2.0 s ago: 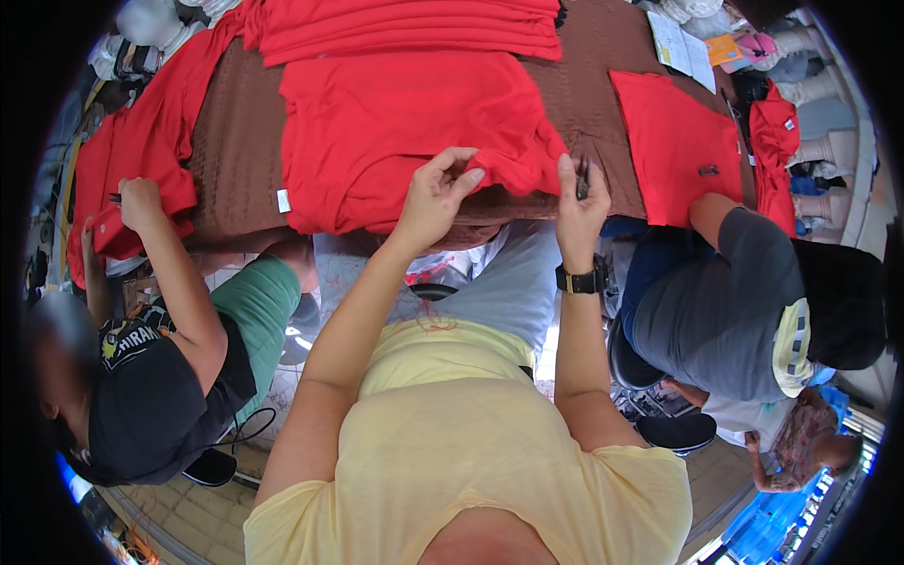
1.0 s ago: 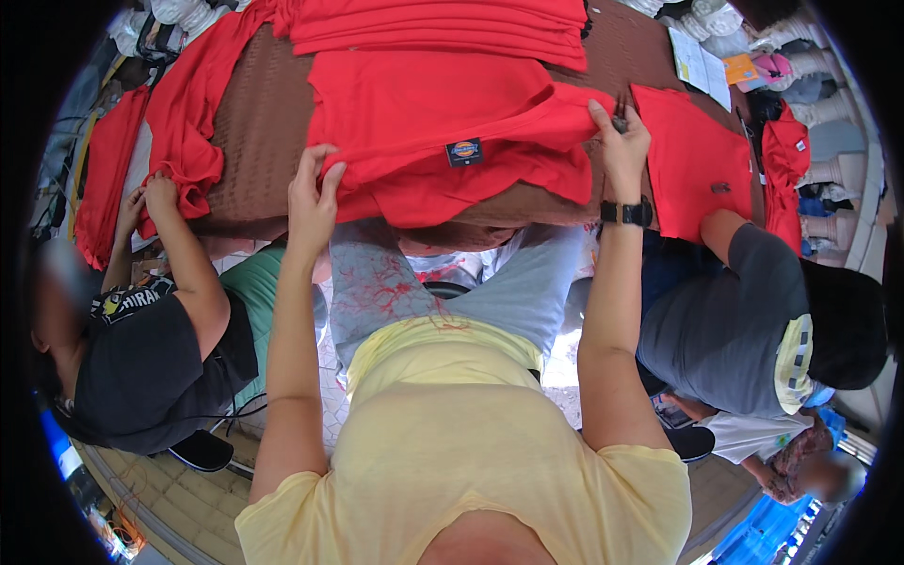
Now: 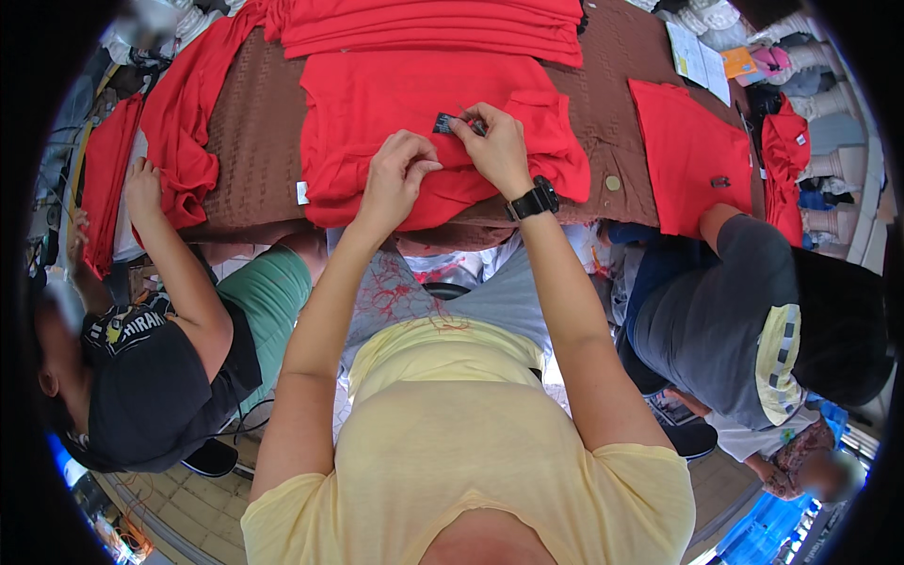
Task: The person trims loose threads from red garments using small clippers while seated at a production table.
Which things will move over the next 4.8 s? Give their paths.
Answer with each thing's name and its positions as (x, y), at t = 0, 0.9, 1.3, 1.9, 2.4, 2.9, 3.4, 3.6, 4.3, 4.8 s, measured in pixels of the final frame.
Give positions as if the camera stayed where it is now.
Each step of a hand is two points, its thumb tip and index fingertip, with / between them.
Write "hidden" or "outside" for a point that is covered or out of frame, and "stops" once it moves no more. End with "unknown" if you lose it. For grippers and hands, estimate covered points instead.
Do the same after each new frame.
small thread clippers: (477, 126) (485, 145) (474, 143) (502, 147) (469, 137) (487, 153) (484, 149) (461, 185) (441, 189) (445, 180)
left hand: (428, 158)/(426, 158) (451, 91)/(449, 94) (460, 92)/(457, 92) (436, 205)/(426, 198) (408, 140)/(404, 142) (405, 177)/(391, 157) (410, 156)/(409, 163) (403, 164)/(406, 165) (405, 166)/(407, 170) (410, 175)/(410, 173)
right hand: (459, 121)/(467, 119) (474, 139)/(479, 134) (463, 135)/(469, 133) (481, 138)/(497, 133) (445, 134)/(451, 132) (456, 154)/(458, 150) (455, 141)/(460, 136) (435, 173)/(448, 174) (420, 186)/(426, 188) (425, 177)/(427, 180)

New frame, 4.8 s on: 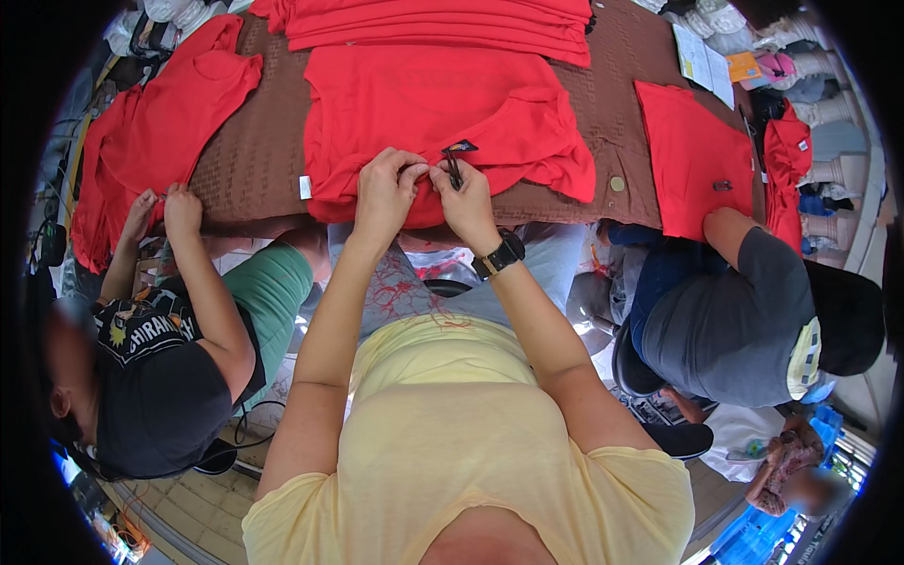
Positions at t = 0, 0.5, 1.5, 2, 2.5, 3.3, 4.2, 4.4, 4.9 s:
small thread clippers: (453, 172) (454, 179) (455, 178) (456, 181) (434, 187) (391, 159) (420, 154) (408, 179) (421, 177)
left hand: (417, 166)/(417, 164) (417, 165)/(416, 165) (420, 170)/(416, 167) (417, 169)/(417, 167) (414, 165)/(415, 172) (378, 170)/(358, 170) (376, 164)/(374, 164) (374, 167)/(372, 168) (377, 171)/(374, 174)
right hand: (433, 169)/(435, 172) (435, 175)/(438, 178) (435, 175)/(438, 179) (437, 177)/(440, 179) (437, 176)/(429, 202) (381, 158)/(379, 143) (404, 146)/(401, 158) (402, 149)/(398, 181) (388, 165)/(391, 195)

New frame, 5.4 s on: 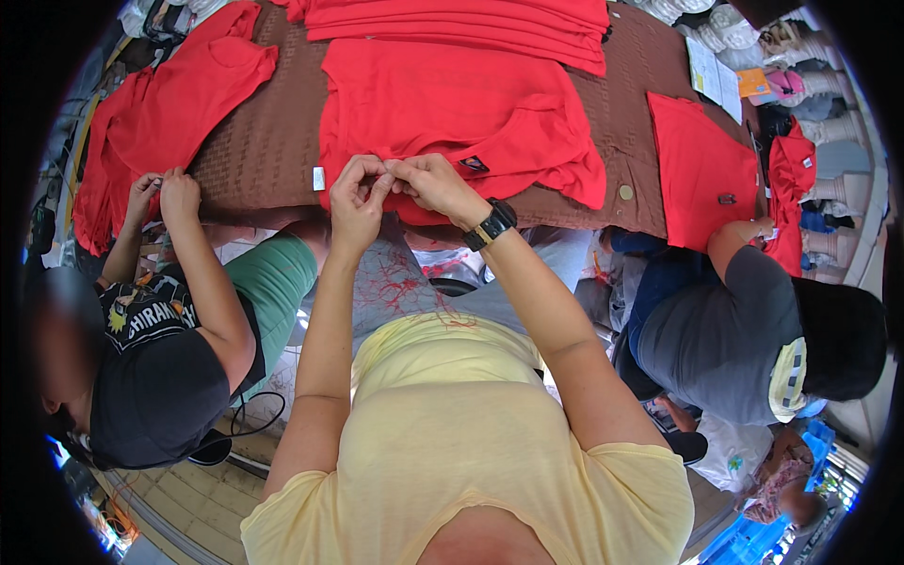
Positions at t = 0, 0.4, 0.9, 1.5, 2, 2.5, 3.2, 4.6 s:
red sleeveless shirt: (453, 120) (453, 121) (460, 125) (463, 128) (469, 125) (456, 130) (456, 125) (477, 109)
small thread clippers: (445, 178) (457, 178) (548, 170) (607, 139) (651, 129) (601, 114) (613, 110) (655, 82)
left hand: (391, 174)/(389, 174) (377, 206)/(368, 206) (357, 164)/(351, 154) (352, 178)/(337, 147) (347, 142)/(333, 120) (421, 107)/(401, 82) (375, 113)/(361, 103) (372, 99)/(441, 34)
right hand: (390, 164)/(392, 190) (440, 147)/(433, 180) (526, 175)/(531, 153) (577, 136)/(593, 132) (626, 112)/(630, 113) (580, 102)/(586, 106) (594, 100)/(613, 99) (622, 74)/(634, 72)

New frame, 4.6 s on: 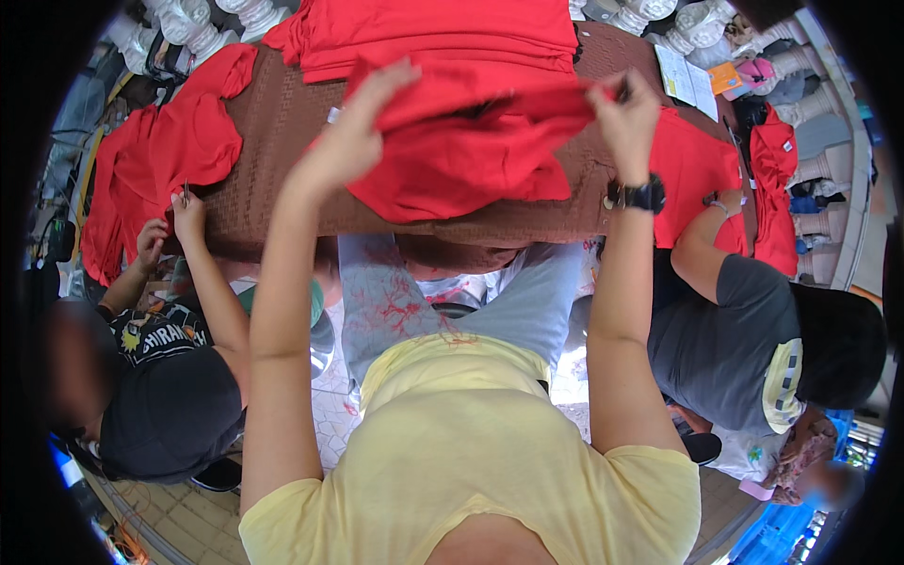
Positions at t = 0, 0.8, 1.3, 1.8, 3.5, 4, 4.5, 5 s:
red sleeveless shirt: (459, 138) (451, 146) stops
small thread clippers: (621, 92) (517, 198) (517, 201) (488, 230) (485, 233) (504, 218) (523, 203) (524, 205)
left hand: (364, 137)/(419, 73) (474, 199)/(468, 180) (469, 198)/(465, 194) (462, 196)/(463, 199) (472, 208)/(470, 210) (474, 211)/(473, 211) (484, 212)/(469, 192) (476, 207)/(466, 191)
right hand: (590, 90)/(601, 86) (489, 184)/(487, 197) (490, 187)/(490, 204) (491, 201)/(473, 228) (493, 208)/(485, 232) (483, 200)/(483, 223) (496, 196)/(499, 184) (504, 189)/(494, 187)

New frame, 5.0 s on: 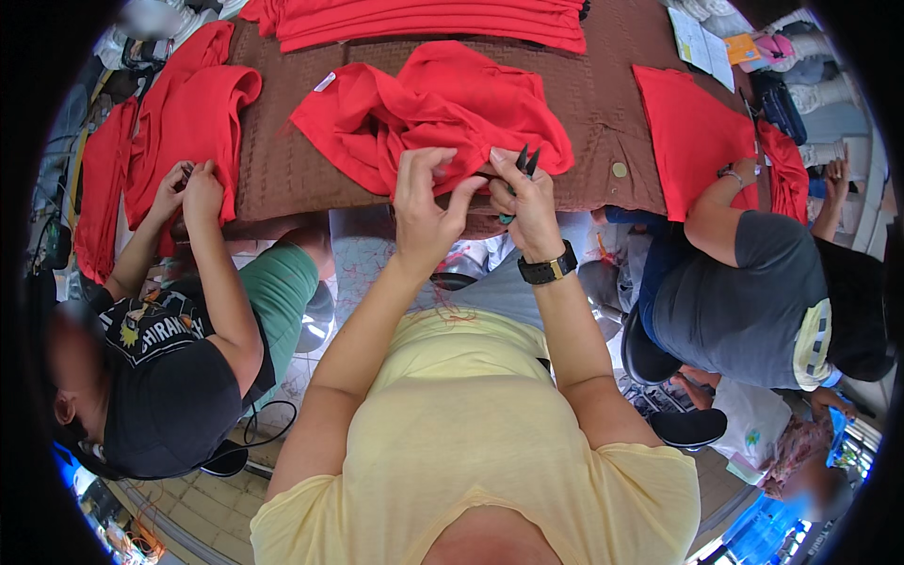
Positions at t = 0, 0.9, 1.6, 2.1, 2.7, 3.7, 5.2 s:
red sleeveless shirt: (435, 113) (430, 111) (426, 111) (429, 115) (430, 118) (439, 123) (425, 139)
small thread clippers: (521, 172) (508, 160) (508, 161) (521, 161) (479, 213) (521, 201) hidden
left hand: (467, 176)/(455, 159) (453, 159)/(456, 148) (450, 151)/(456, 147) (454, 171)/(456, 167) (457, 187)/(458, 186) (438, 169)/(447, 152) (418, 218)/(414, 214)
right hand: (499, 155)/(489, 152) (480, 151)/(476, 161) (487, 145)/(492, 169) (495, 150)/(487, 155) (482, 182)/(465, 219) (487, 198)/(496, 205) (471, 244)/(491, 273)

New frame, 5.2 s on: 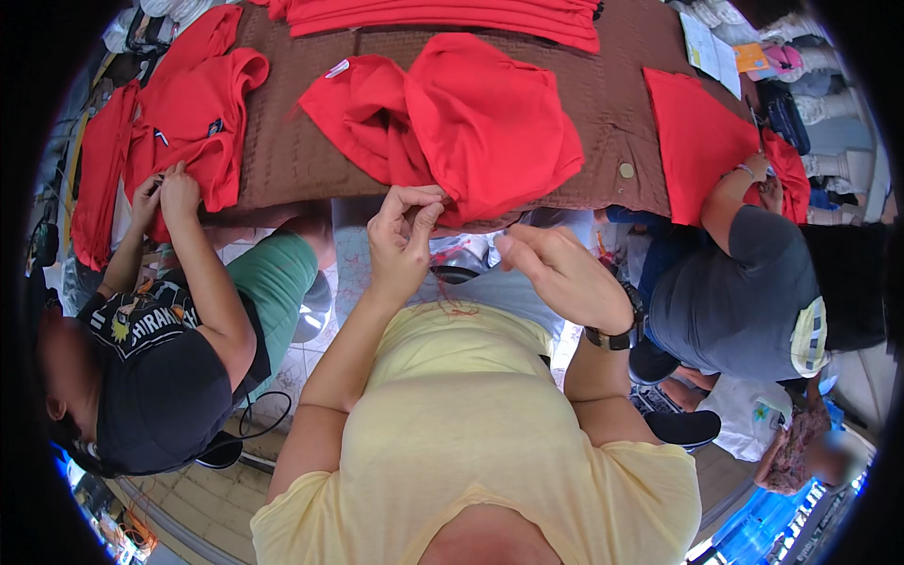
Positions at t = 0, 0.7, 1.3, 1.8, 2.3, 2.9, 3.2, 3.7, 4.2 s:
red sleeveless shirt: (449, 124) (449, 123) (428, 110) (426, 94) (440, 109) (450, 62) (447, 83) stops
small thread clippers: hidden hidden (613, 179) (580, 142) (600, 140) (660, 103) (620, 158) (553, 147) (553, 147)
left hand: (439, 204)/(435, 200) (448, 217)/(443, 214) (316, 68)/(310, 61) (476, 124)/(476, 105) (469, 85)/(471, 61) (306, 11)/outside (369, 99)/(365, 81) (405, 145)/(391, 121) (419, 143)/(414, 129)
right hand: (499, 229)/(515, 261) (458, 199)/(465, 241) (590, 163)/(591, 162) (560, 136)/(565, 133) (580, 135)/(585, 128) (647, 100)/(651, 95) (600, 154)/(608, 142) (612, 164)/(623, 148) (626, 170)/(636, 168)

